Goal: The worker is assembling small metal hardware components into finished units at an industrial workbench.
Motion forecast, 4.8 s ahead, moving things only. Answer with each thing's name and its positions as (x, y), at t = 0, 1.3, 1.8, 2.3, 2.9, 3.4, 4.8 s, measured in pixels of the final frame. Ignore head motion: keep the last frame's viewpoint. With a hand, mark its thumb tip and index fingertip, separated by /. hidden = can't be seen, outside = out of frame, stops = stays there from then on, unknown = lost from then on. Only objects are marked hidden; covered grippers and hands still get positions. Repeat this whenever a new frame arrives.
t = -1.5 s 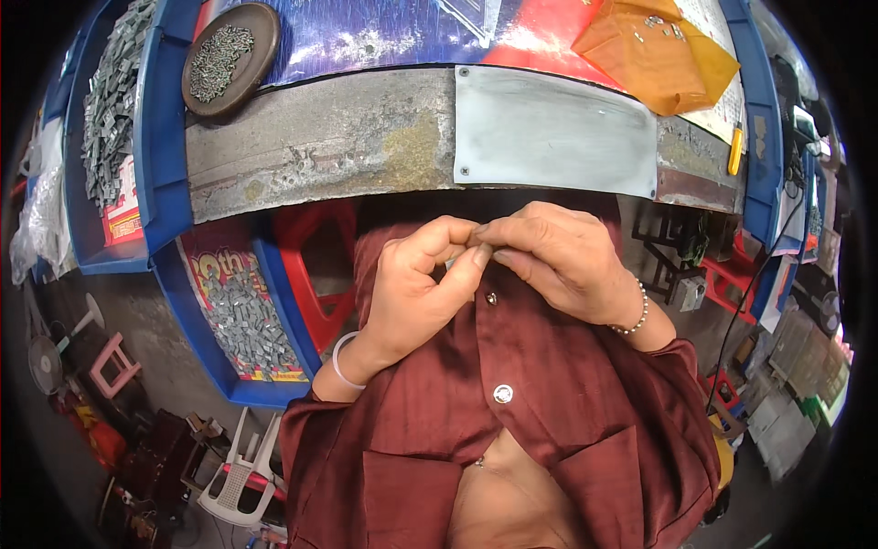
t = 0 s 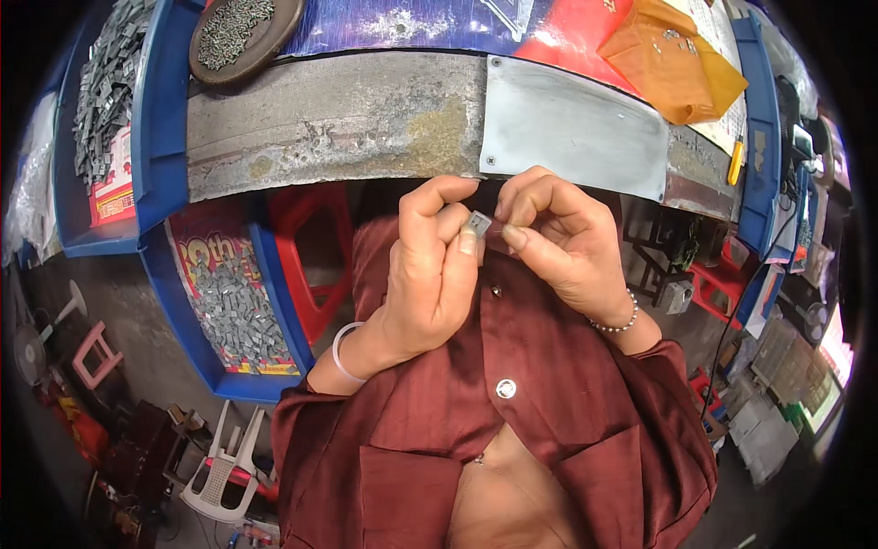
small grey rectangular housing: (476, 225) (482, 226) (486, 236) (482, 237) (509, 229) (519, 224) (537, 188)
left hand: (465, 233)/(461, 182) (477, 239)/(476, 189) (482, 246)/(476, 191) (480, 243)/(482, 192) (496, 235)/(488, 169) (511, 235)/(505, 167) (509, 202)/(490, 123)
right hand: (508, 235)/(519, 230) (496, 231)/(508, 223) (505, 223)/(503, 199) (502, 233)/(501, 205) (536, 236)/(533, 205) (546, 229)/(536, 187) (574, 200)/(578, 167)

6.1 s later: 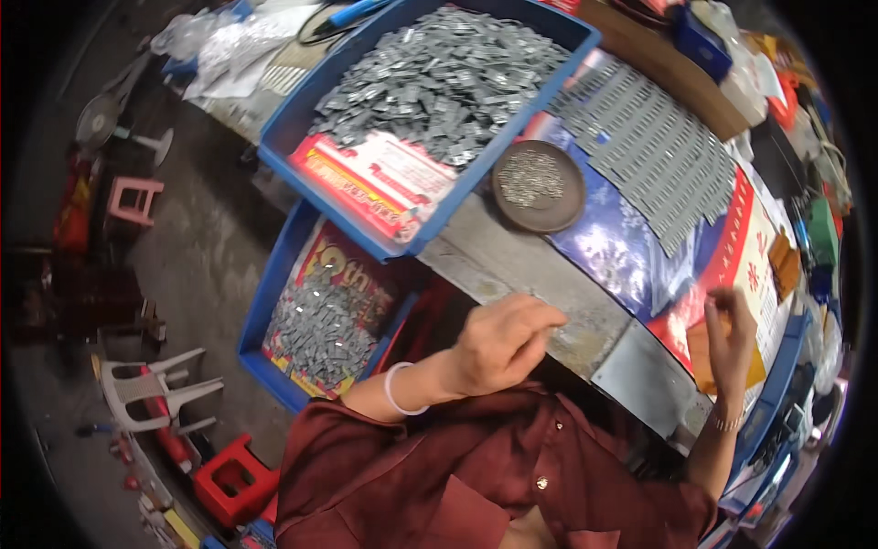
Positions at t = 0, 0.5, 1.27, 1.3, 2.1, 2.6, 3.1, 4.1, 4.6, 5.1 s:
small grey rectangular housing: hidden (431, 141) (403, 123) (403, 118) (566, 376) (601, 396) (601, 416) (589, 408) (585, 420) (580, 417)
left hand: (537, 323)/(555, 308) (427, 149)/(430, 134) (405, 131)/(407, 122) (405, 129)/(408, 118) (569, 366)/(568, 355) (598, 385)/(600, 377) (603, 406)/(602, 400) (582, 406)/(594, 394) (582, 413)/(593, 408) (578, 413)/(588, 406)
right hand: (713, 303)/(715, 297) (625, 369)/(628, 366) (598, 372)/(607, 365) (597, 373)/(607, 365) (595, 371)/(605, 368) (601, 417)/(615, 396) (601, 425)/(610, 408) (620, 415)/(617, 412) (726, 346)/(728, 336) (721, 341)/(725, 334)

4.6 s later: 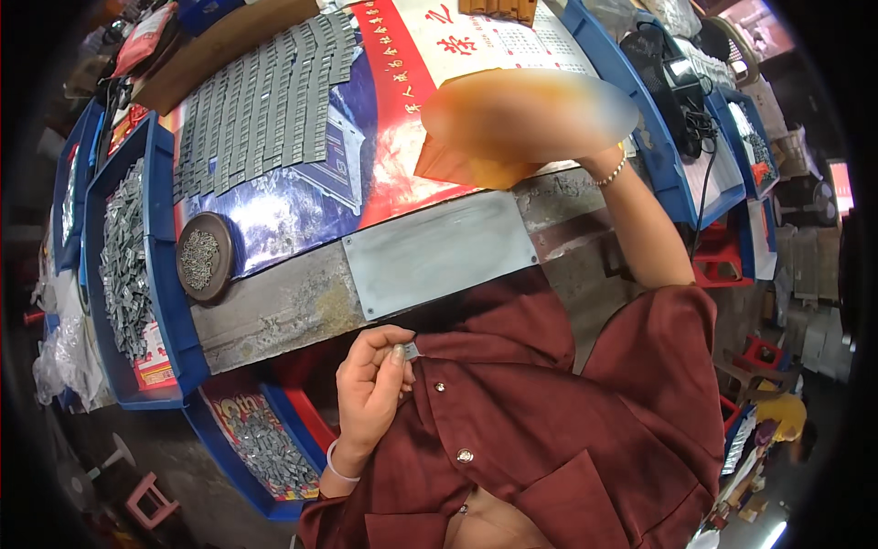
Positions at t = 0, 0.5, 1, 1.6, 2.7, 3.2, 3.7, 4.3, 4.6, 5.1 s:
small grey rectangular housing: (409, 351) (412, 349) (419, 346) (426, 343) (406, 322) (408, 335) (387, 329) (378, 346) (376, 329) (372, 341)
tiny metal clip: hidden hidden hidden hidden (404, 301) (407, 324) hidden hidden hidden hidden
left hand: (397, 351)/(404, 335) (404, 349)/(411, 332) (413, 346)/(420, 331) (416, 343)/(423, 330) (398, 318)/(397, 313) (399, 331)/(400, 329) (387, 338)/(369, 307) (385, 349)/(360, 333) (380, 343)/(357, 320) (379, 343)/(352, 324)
right hand: (492, 123)/(483, 115) (486, 126)/(484, 116) (500, 112)/(494, 105) (489, 126)/(487, 113) (411, 297)/(410, 282) (412, 318)/(418, 316) (398, 327)/(405, 323) (384, 337)/(386, 317) (385, 332)/(389, 319) (381, 338)/(382, 310)

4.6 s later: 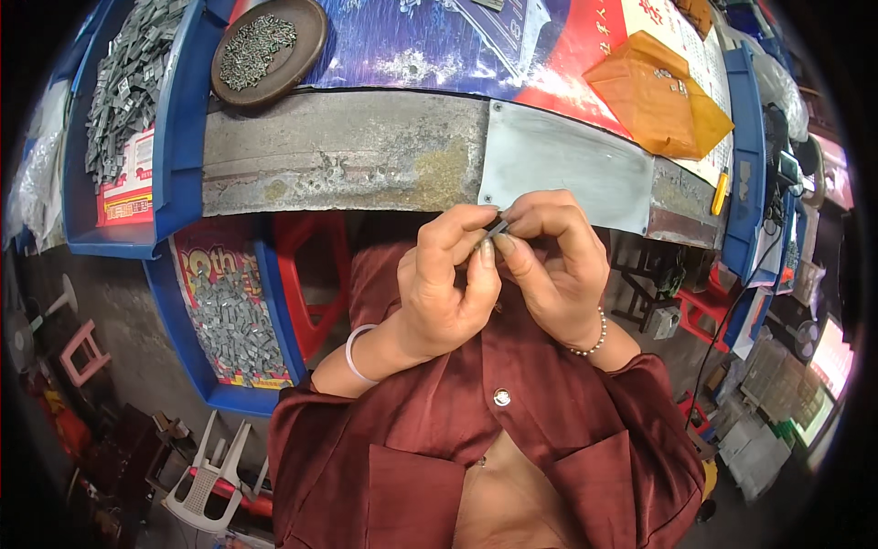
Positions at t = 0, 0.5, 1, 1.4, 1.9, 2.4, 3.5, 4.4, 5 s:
small grey rectangular housing: (495, 229) (488, 243) (493, 245) (494, 243) (491, 241) (492, 238) outside hidden hidden
left hand: (486, 248)/(480, 209) (491, 248)/(485, 212) (494, 255)/(493, 207) (493, 254)/(488, 205) (483, 253)/(483, 209) (483, 246)/(480, 192) (418, 158)/(377, 108) (419, 170)/(420, 136) (176, 116)/(172, 102)
right hand: (502, 238)/(518, 225) (501, 243)/(516, 211) (510, 231)/(514, 211) (512, 240)/(518, 201) (516, 242)/(517, 210) (523, 248)/(523, 219) outside (591, 49)/(596, 38) (562, 162)/(560, 158)

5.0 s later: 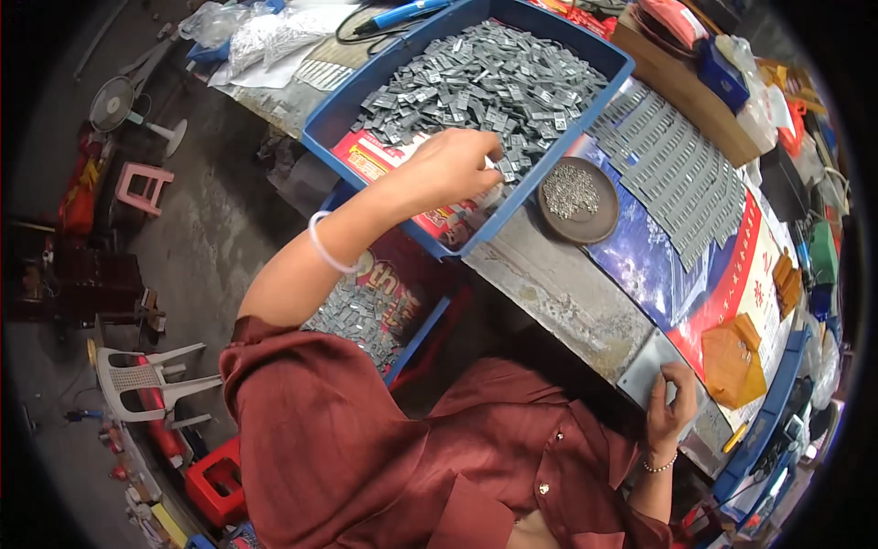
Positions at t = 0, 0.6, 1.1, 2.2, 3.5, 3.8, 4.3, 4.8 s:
small grey rectangular housing: hidden (501, 156) (571, 247) (621, 401) (609, 418) (607, 418) (629, 424) (639, 426)
tiny metal clip: hidden hidden hidden hidden hidden hidden (691, 398) (654, 415)
left hand: (497, 174)/(493, 158) (508, 175)/(496, 161) (564, 227)/(581, 245) (621, 391)/(630, 387) (610, 414)/(618, 409) (608, 414)/(616, 408) (633, 413)/(636, 416) (645, 412)/(643, 415)
right hand: (664, 377)/(665, 375) (664, 372)/(666, 369) (633, 390)/(638, 385) (625, 410)/(617, 417) (735, 342)/(737, 337) (734, 341)/(740, 341) (689, 405)/(701, 399) (649, 422)/(667, 415)

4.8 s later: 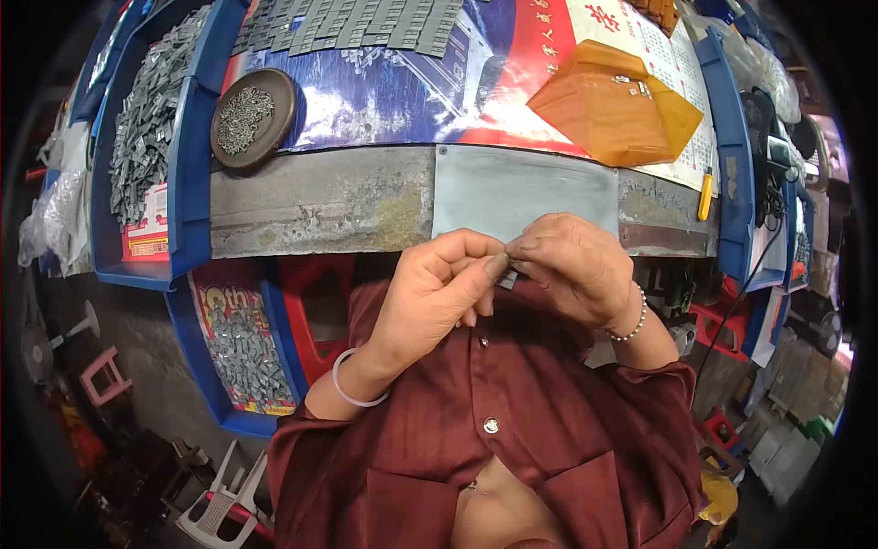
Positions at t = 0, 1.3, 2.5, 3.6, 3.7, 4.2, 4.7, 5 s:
small grey rectangular housing: (506, 279) (475, 259) (449, 262) (454, 272) (457, 271) (475, 230) (491, 14) (482, 12)
left hand: (496, 259)/(506, 260) (461, 261)/(466, 224) (445, 274)/(437, 235) (442, 276)/(442, 227) (442, 274)/(444, 222) (445, 234)/(439, 180) (382, 186)/(363, 153) (386, 188)/(368, 157)
right hand: (520, 265)/(521, 249) (496, 261)/(503, 257) (459, 261)/(470, 235) (484, 269)/(479, 241) (484, 271)/(483, 250) (500, 238)/(498, 212) (511, 23)/(519, 18) (500, 18)/(508, 9)

